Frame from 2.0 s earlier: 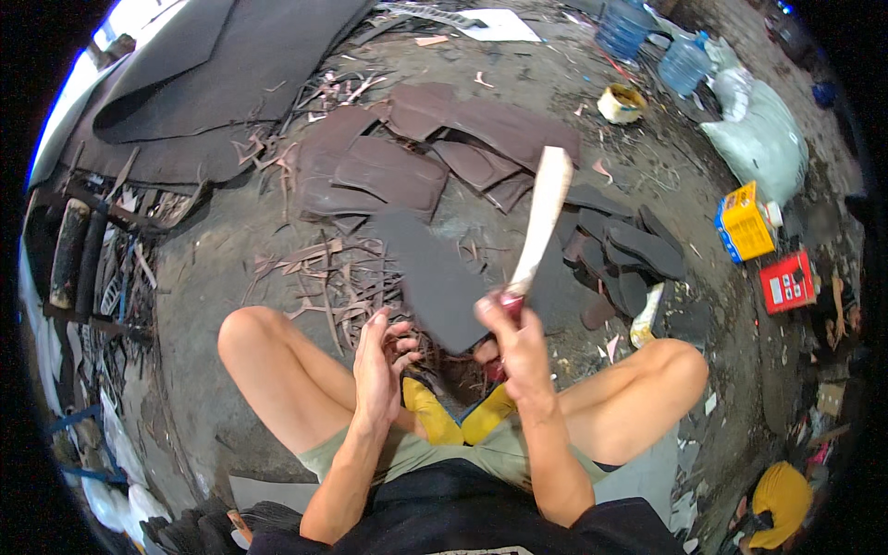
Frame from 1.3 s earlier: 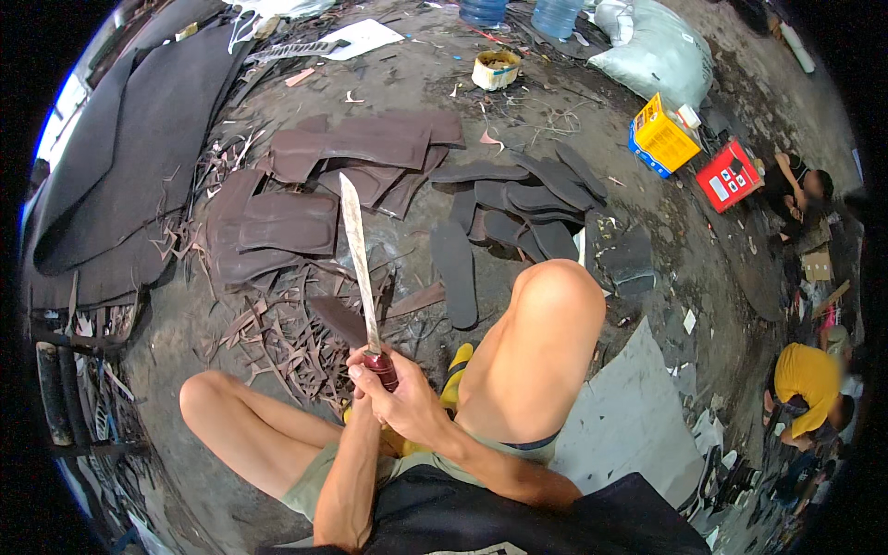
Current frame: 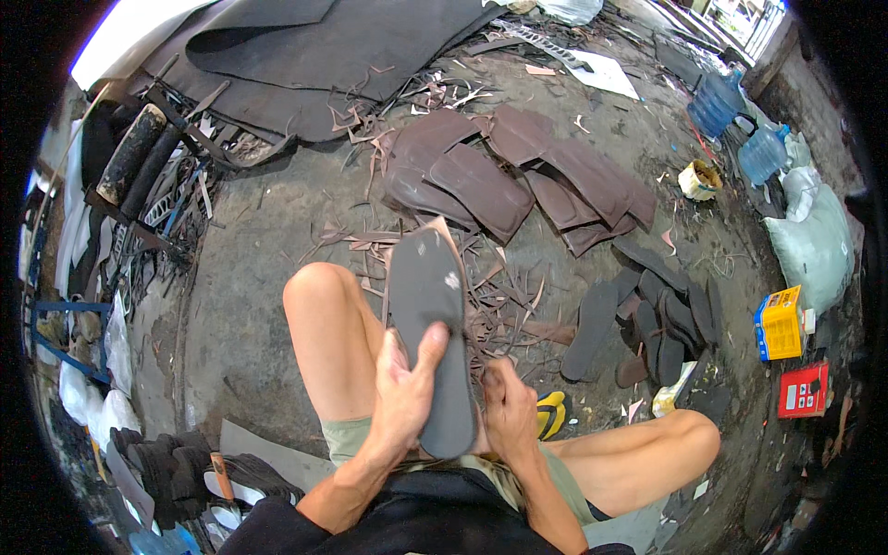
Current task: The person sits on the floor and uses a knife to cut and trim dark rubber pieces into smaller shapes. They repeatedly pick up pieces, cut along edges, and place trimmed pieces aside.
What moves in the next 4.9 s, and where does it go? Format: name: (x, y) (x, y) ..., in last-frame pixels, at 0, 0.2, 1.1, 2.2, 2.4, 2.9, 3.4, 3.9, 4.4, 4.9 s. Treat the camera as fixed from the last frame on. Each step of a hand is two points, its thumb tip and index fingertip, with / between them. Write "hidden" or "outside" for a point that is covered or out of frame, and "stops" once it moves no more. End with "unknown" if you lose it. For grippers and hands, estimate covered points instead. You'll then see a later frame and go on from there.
knife with red handle: (479, 354) (496, 254) (546, 308) (472, 387) (505, 323) (464, 368) (449, 341) (436, 334) (485, 260) (474, 379)
dark rubber sole: (431, 333) (458, 365) (420, 392) (405, 414) (431, 457) (384, 292) (391, 302) (386, 316) (443, 354) (421, 418)
left hand: (438, 332)/(433, 320) (469, 371)/(452, 348) (470, 377)/(456, 360) (452, 428)/(444, 394) (453, 438)/(449, 410) (402, 315)/(415, 320) (417, 336)/(421, 348) (391, 352)/(400, 362) (462, 429)/(458, 411) (412, 342)/(432, 358)
right hand: (489, 368)/(490, 370) (496, 322)/(488, 345) (540, 366)/(519, 381) (505, 432)/(507, 437) (524, 387)/(503, 408) (495, 413)/(496, 415) (478, 381)/(483, 393) (460, 362)/(472, 379) (482, 290)/(464, 310) (492, 414)/(495, 408)

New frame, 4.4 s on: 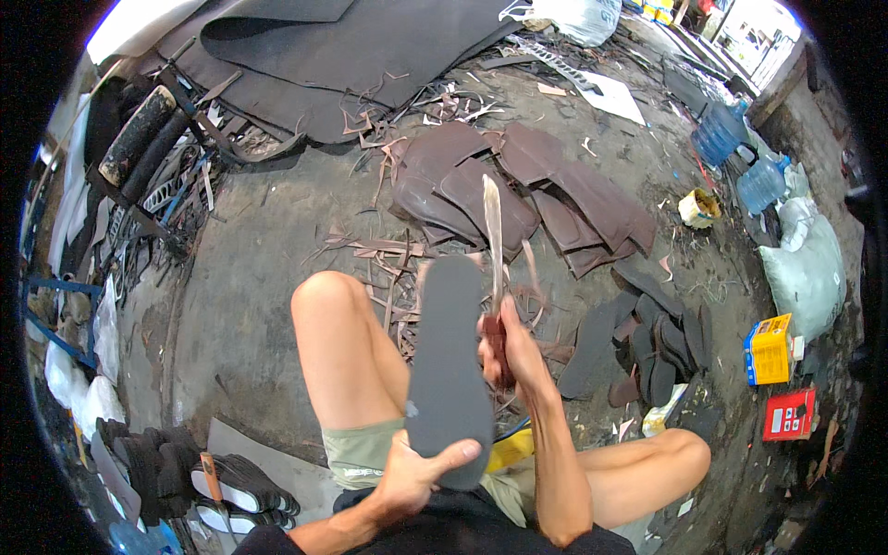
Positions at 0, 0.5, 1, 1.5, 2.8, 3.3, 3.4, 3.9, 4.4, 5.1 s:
knife with red handle: (497, 277) (481, 393) (465, 392) (574, 377) (469, 414) (565, 338) (633, 373) (612, 385) (614, 387) (544, 382)
dark rubber sole: (450, 368) (426, 430) (421, 464) (390, 343) (395, 335) (465, 344) (561, 341) (655, 370) stops
dark rubber sole: (472, 211) (472, 211) (472, 211) (472, 211) (472, 211) (472, 211) (472, 211) (474, 213) (494, 273) (410, 318)
dark rubber sole: (506, 198) (506, 198) (506, 198) (506, 198) (506, 198) (506, 198) (506, 198) (494, 195) (529, 250) (487, 300)
left hand: (471, 443)/(465, 425) (425, 355)/(443, 372) (449, 405)/(461, 407) (356, 311)/(361, 303) (422, 374)/(431, 370) (457, 381)/(472, 396) (479, 372)/(492, 383) (490, 221)/(469, 228) (464, 318)/(477, 297) (438, 322)/(411, 297)
right hand: (493, 308)/(473, 325) (498, 429)/(498, 422) (523, 439)/(535, 428) (582, 366)/(552, 402) (498, 453)/(498, 460) (528, 399)/(517, 395) (586, 394)/(575, 394) (574, 401)/(560, 398) (605, 404)/(564, 391) (551, 432)/(523, 432)

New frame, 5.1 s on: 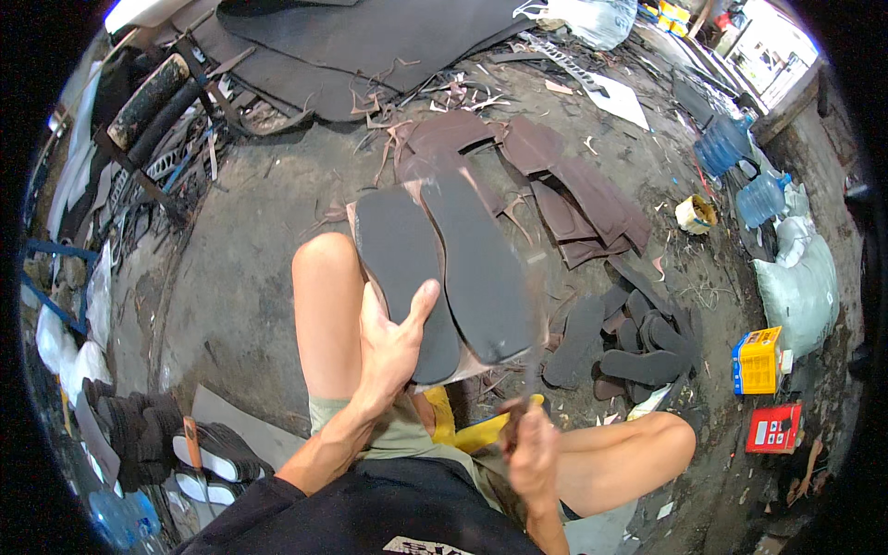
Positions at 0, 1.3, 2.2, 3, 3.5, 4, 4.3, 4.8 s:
knife with red handle: (531, 358) (435, 239) (508, 288) (569, 327) (470, 389) (426, 322) (432, 285) (437, 350)
dark rubber sole: (404, 282) (402, 299) (405, 368) (381, 215) (397, 267) (388, 291) (396, 314) (410, 386)
dark rubber sole: (480, 271) (489, 286) (491, 308) stops
left hand: (431, 287)/(406, 264) (422, 305)/(411, 284) (423, 340)/(414, 336) (343, 239)/(330, 220) (412, 287)/(418, 296) (397, 332)/(396, 329) (402, 369)/(403, 358) (402, 332)/(416, 333)
right hand: (536, 407)/(507, 409) (461, 327)/(458, 305) (463, 367)/(464, 363) (566, 366)/(526, 398) (489, 423)/(491, 429) (448, 344)/(452, 364) (438, 287)/(443, 305) (432, 430)/(437, 410)

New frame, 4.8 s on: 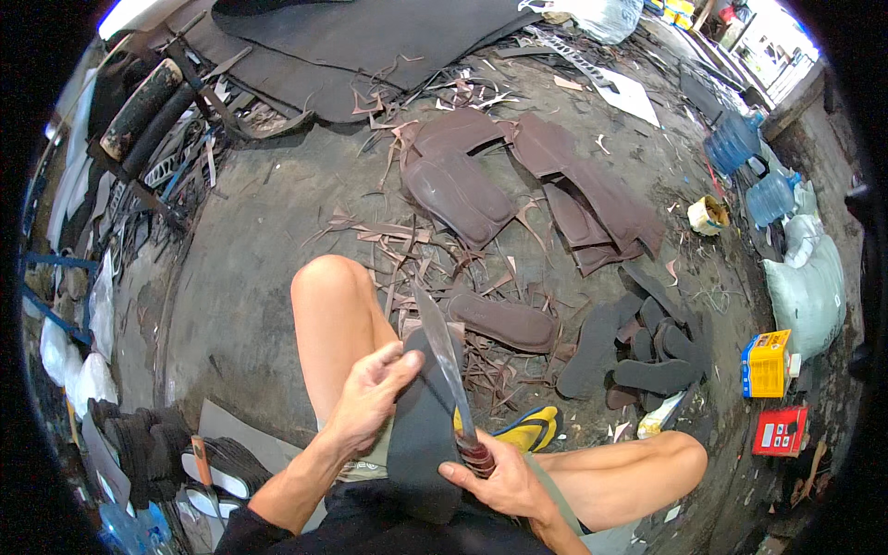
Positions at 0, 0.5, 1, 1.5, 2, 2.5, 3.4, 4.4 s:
knife with red handle: (451, 375) (482, 407) (478, 407) (494, 366) (464, 370) (653, 373) (492, 397) (524, 319)
dark rubber sole: (426, 423) (422, 451) (456, 484) (436, 287) (418, 313) (619, 327) (690, 357) (690, 357)
dark rubber sole: (502, 321) (502, 321) (502, 321) (502, 321) (502, 321) (502, 321) (459, 294) (456, 384)
left hand: (415, 360)/(429, 358) (438, 384)/(455, 393) (501, 448)/(503, 445) (452, 323)/(457, 317) (434, 352)/(439, 352) (500, 337)/(500, 314) (453, 313)/(462, 317) (454, 321)/(462, 325)
right hand: (448, 458)/(452, 435) (512, 447)/(520, 433) (539, 418)/(537, 424) (520, 411)/(509, 411) (485, 401)/(486, 411) (614, 375)/(604, 383) (513, 429)/(506, 435) (493, 394)/(491, 388)

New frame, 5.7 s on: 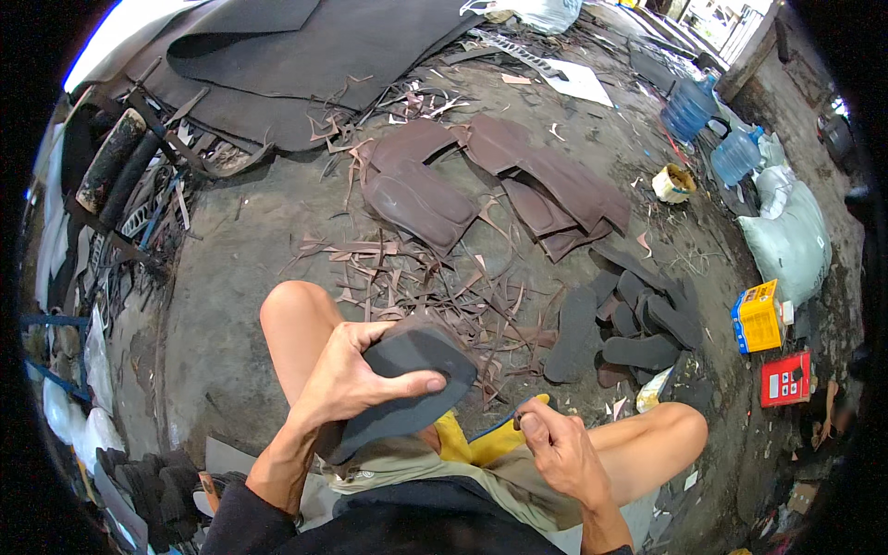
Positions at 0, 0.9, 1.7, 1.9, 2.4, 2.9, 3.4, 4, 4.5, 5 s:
knife with red handle: (483, 382) (490, 395) (446, 393) (448, 398) (411, 329) (477, 312) (460, 418) (432, 394) (551, 311) (463, 328)
dark rubber sole: (402, 393) (429, 440) (360, 299) (365, 303) (372, 331) (421, 380) (408, 452) (427, 477) (396, 240) (385, 291)
left hand: (449, 391)/(438, 365) (464, 466)/(466, 419) (378, 327)/(394, 337) (385, 339)/(396, 346) (374, 377)/(385, 386) (389, 378)/(404, 376) (408, 380)/(428, 386) (453, 432)/(463, 426) (361, 296)/(355, 288) (419, 297)/(429, 302)
right hand: (518, 414)/(520, 423) (508, 413)/(511, 420) (469, 423)/(472, 425) (471, 429)/(474, 432) (431, 340)/(436, 353) (436, 411)/(440, 387) (491, 449)/(500, 438) (502, 416)/(519, 428) (559, 357)/(523, 385) (496, 395)/(494, 390)

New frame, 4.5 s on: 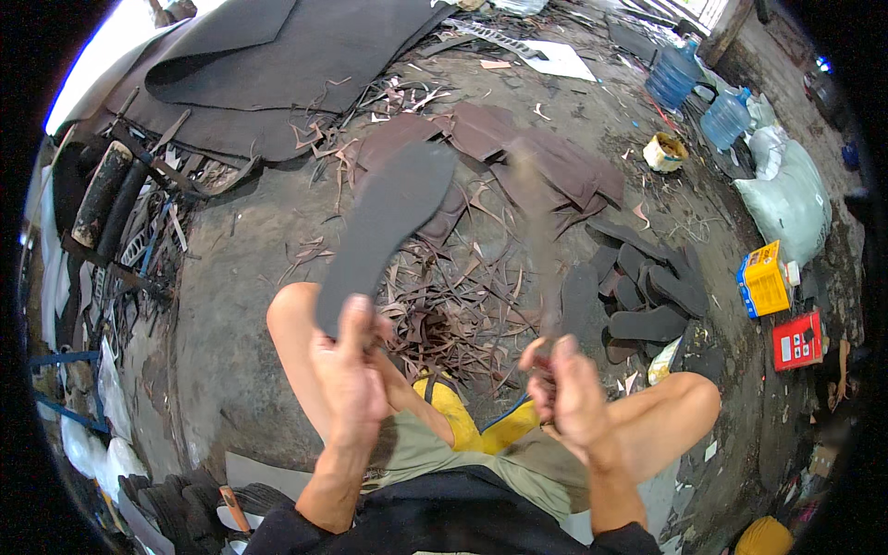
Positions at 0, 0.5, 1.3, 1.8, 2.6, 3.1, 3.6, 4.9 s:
knife with red handle: (545, 291) (459, 317) (434, 363) (563, 314) (766, 283) (788, 227) (576, 329) (420, 309)
dark rubber sole: (384, 236) (380, 289) (374, 316) (480, 307) (679, 323) stops
rubber sheet with two soles: (438, 211) (438, 211) (438, 211) (438, 211) (411, 200) (459, 121) (457, 285) (396, 305)
left hand: (352, 295)/(347, 288) (410, 290)/(422, 294) (401, 359)/(410, 360) (438, 335)/(458, 351) (415, 217)/(399, 232) (447, 179)/(439, 163) (396, 307)/(404, 289) (394, 334)/(391, 328)
right hand: (557, 337)/(524, 369) (498, 382)/(497, 377) (464, 390)/(475, 401) (522, 357)/(519, 356) (756, 272)/(747, 262) (770, 244)/(738, 231) (517, 342)/(531, 363) (451, 383)/(445, 365)

